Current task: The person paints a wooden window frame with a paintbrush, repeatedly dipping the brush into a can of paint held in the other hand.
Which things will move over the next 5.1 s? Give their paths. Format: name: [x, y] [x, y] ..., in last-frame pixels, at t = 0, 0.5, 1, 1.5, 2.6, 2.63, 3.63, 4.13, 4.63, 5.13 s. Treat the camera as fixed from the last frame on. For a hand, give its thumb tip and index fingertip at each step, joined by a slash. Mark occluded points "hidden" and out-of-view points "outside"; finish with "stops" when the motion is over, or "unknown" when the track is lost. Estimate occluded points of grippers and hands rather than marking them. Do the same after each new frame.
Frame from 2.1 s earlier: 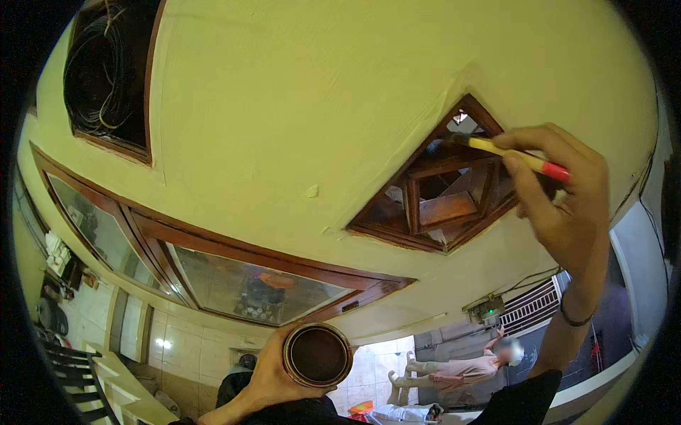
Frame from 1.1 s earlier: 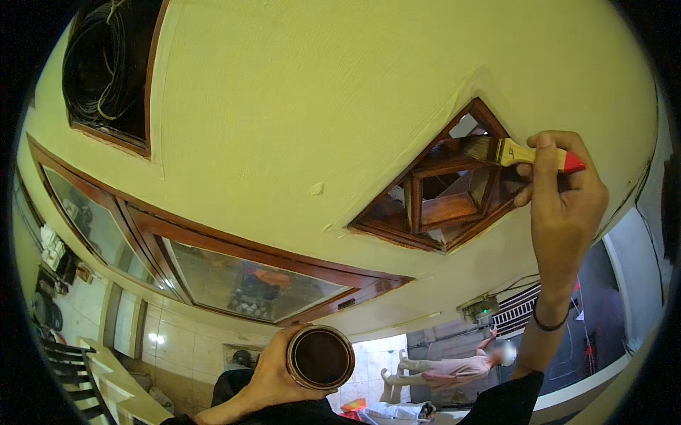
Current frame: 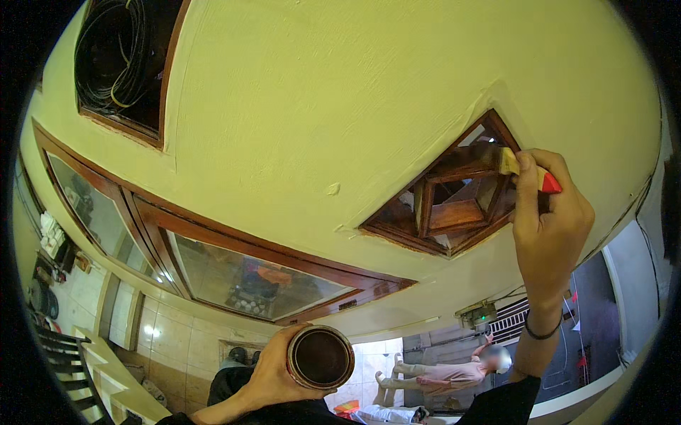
wooden paintbrush with red tip: [518, 167] [538, 307] [450, 322] [430, 340] [415, 310] [414, 311] [427, 323] [443, 339] [443, 344] [427, 368]
open can of brown paint: [320, 357] [315, 354] [316, 350] [327, 370] [343, 383] [346, 382] [352, 378] [349, 381] [343, 377] [341, 371]
left hand: [330, 392]/[306, 326] [332, 393]/[304, 324] [331, 387]/[303, 320] [339, 394]/[309, 337] [368, 403]/[321, 361] [370, 403]/[323, 360] [372, 399]/[326, 353] [367, 405]/[327, 358] [353, 403]/[323, 348] [351, 396]/[323, 338]
right hand: [515, 168]/[516, 163] [538, 356]/[543, 335] [461, 348]/[457, 333] [454, 360]/[444, 351] [470, 337]/[448, 317] [470, 337]/[448, 317] [477, 337]/[455, 324] [481, 345]/[459, 334] [491, 353]/[470, 344] [496, 353]/[468, 354]

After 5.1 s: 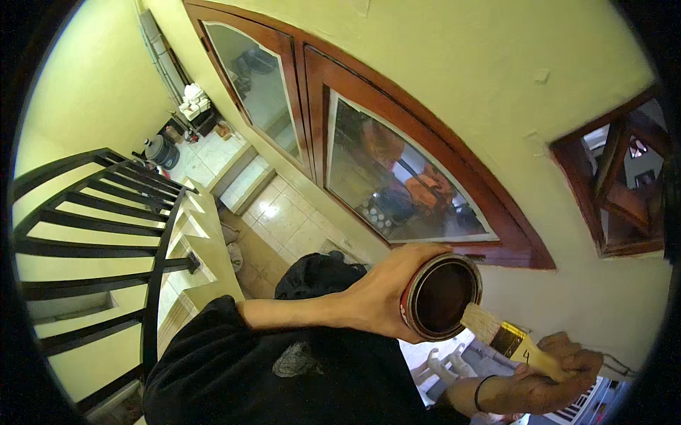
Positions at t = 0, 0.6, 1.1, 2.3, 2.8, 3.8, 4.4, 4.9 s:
wooden paintbrush with red tip: [524, 351] [530, 320] [527, 323] [514, 329] [508, 336] [529, 334] [540, 356] [535, 340]
open can of brown paint: [442, 297] [454, 299] [457, 296] [444, 296] [448, 305] [462, 291] [507, 294] [505, 307]
left hand: [427, 335]/[448, 247] [438, 342]/[464, 251] [440, 338]/[464, 250] [424, 342]/[458, 251] [429, 343]/[464, 255] [439, 336]/[478, 246] [486, 337]/[518, 246] [491, 341]/[512, 258]
right hand: [591, 378]/[568, 362] [588, 313]/[547, 318] [585, 316]/[547, 324] [572, 336]/[541, 338] [559, 335]/[525, 336] [577, 356]/[550, 349] [558, 390]/[548, 377] [555, 377]/[549, 353]

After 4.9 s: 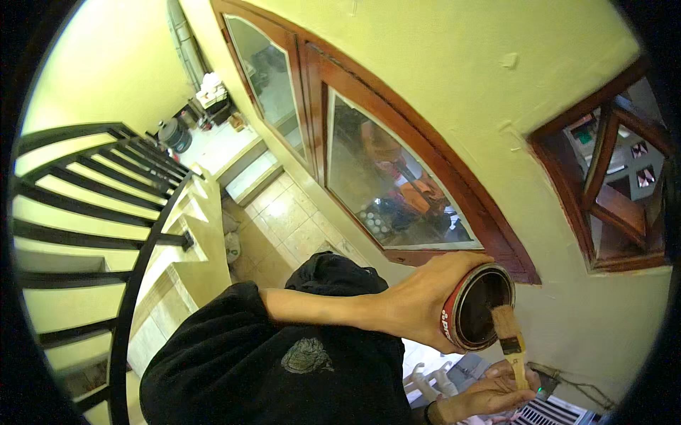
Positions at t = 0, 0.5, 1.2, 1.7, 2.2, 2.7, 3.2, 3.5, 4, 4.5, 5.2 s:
wooden paintbrush with red tip: [514, 354] [509, 348] [528, 334] [580, 307] [580, 316] [581, 317] [613, 319] [598, 301] [628, 269] [627, 266] [616, 282]
open can of brown paint: [479, 308] [483, 311] [471, 306] [458, 313] [455, 316] [451, 319] [449, 320] [437, 312] [411, 292] [414, 285] [418, 295]
left hand: [463, 344]/[490, 257] [464, 346]/[493, 263] [452, 352]/[483, 266] [437, 355]/[471, 267] unknown
right hand: [532, 396]/[528, 369] [528, 395]/[528, 367] [547, 373]/[543, 353] [569, 341]/[579, 329] [566, 341]/[581, 336] [552, 338]/[574, 339] [584, 330]/[607, 332] [578, 311]/[601, 307] [623, 278]/[625, 262] [624, 275]/[621, 265] [609, 295]/[616, 276]

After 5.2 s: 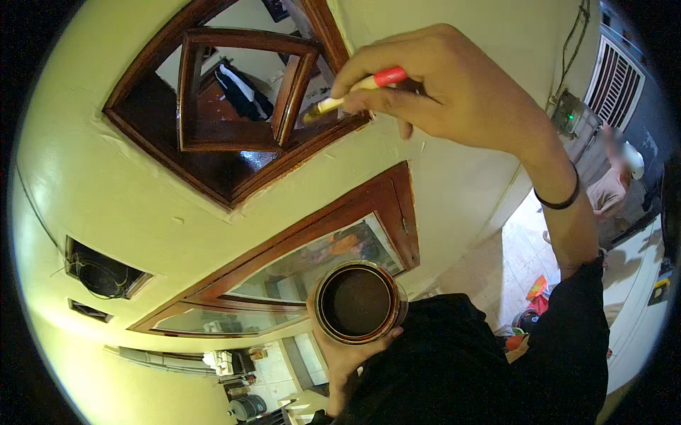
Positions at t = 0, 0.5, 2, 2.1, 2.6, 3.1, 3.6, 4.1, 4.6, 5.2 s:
wooden paintbrush with red tip: [349, 98] [335, 105] [355, 102] [348, 97] [432, 151] [396, 136] [355, 103] [332, 104] [339, 105] [352, 119]
open can of brown paint: [359, 303] [359, 303] [366, 305] [364, 303] [368, 302] [374, 299] [351, 307] [339, 315] [338, 314] [341, 319]
left hand: [403, 332]/[330, 277] [405, 330]/[326, 283] [409, 333]/[329, 287] [409, 330]/[330, 284] [414, 329]/[332, 282] [414, 333]/[339, 279] [391, 337]/[321, 281] [375, 348]/[311, 286] [370, 347]/[310, 287] [371, 355]/[314, 290]
right hand: [359, 110]/[348, 95] [341, 124]/[327, 107] [370, 108]/[352, 100] [363, 107]/[346, 99] [478, 136]/[454, 137] [421, 141]/[411, 122] [367, 105]/[353, 94] [334, 106]/[339, 92] [340, 114]/[337, 94] [362, 121]/[358, 102]

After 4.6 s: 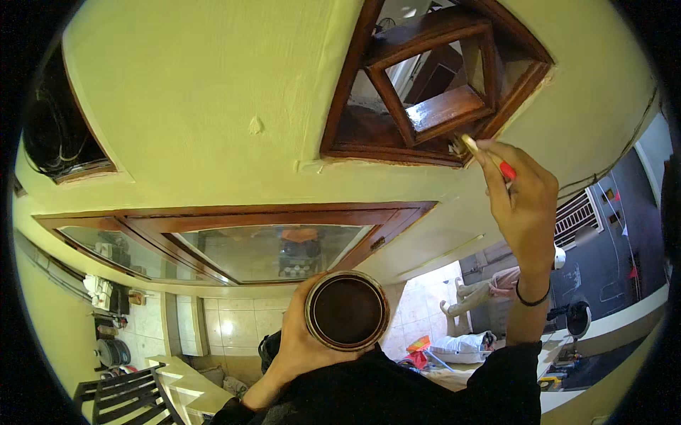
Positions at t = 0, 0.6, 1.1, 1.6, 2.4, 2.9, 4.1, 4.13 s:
wooden paintbrush with red tip: [480, 153] [485, 170] [490, 173] [478, 172] [501, 187] [494, 188] [474, 156] [479, 161]
open can of brown paint: [347, 310] [350, 316] [346, 322] [353, 323] [358, 324] [352, 326] stops
left hand: [369, 348]/[324, 275] [369, 355]/[328, 279] [369, 362]/[328, 286] [373, 364]/[334, 287] [375, 362]/[342, 288] [373, 365]/[338, 289] stops
right hand: [478, 160]/[482, 146] [494, 179]/[498, 165] [496, 192]/[503, 178] [491, 190]/[492, 171] [507, 207]/[510, 189] [503, 208]/[509, 188] [484, 168]/[481, 150] [487, 171]/[484, 154]

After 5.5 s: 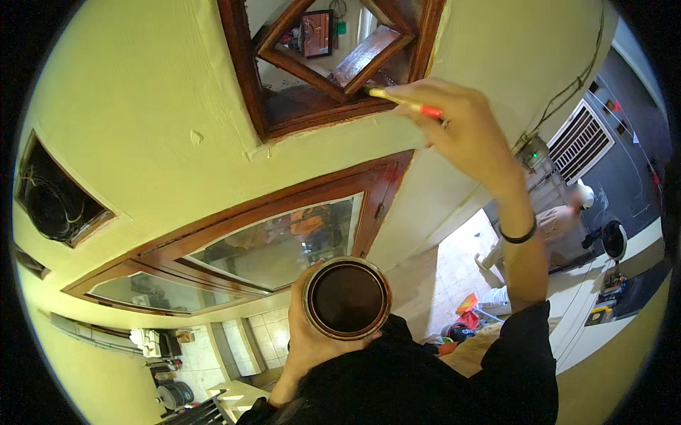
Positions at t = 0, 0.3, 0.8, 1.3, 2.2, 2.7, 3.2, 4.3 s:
wooden paintbrush with red tip: [399, 101] [420, 103] [449, 116] [422, 106] [422, 109] [414, 102] [410, 80] [450, 119]
open can of brown paint: [347, 299] [341, 298] [338, 295] [340, 293] [333, 282] [332, 280] [331, 284] [338, 294]
left hand: [380, 342]/[321, 265] [375, 336]/[314, 264] [373, 332]/[312, 263] [372, 330]/[311, 262] [369, 321]/[308, 252] [369, 319]/[308, 251] [369, 324]/[308, 255] [367, 333]/[315, 263]
right hand: [407, 115]/[394, 93] [437, 123]/[419, 99] [464, 130]/[462, 112] [417, 122]/[425, 104] [425, 124]/[431, 100] [415, 116]/[416, 94] [406, 92]/[413, 72] [448, 131]/[457, 114]

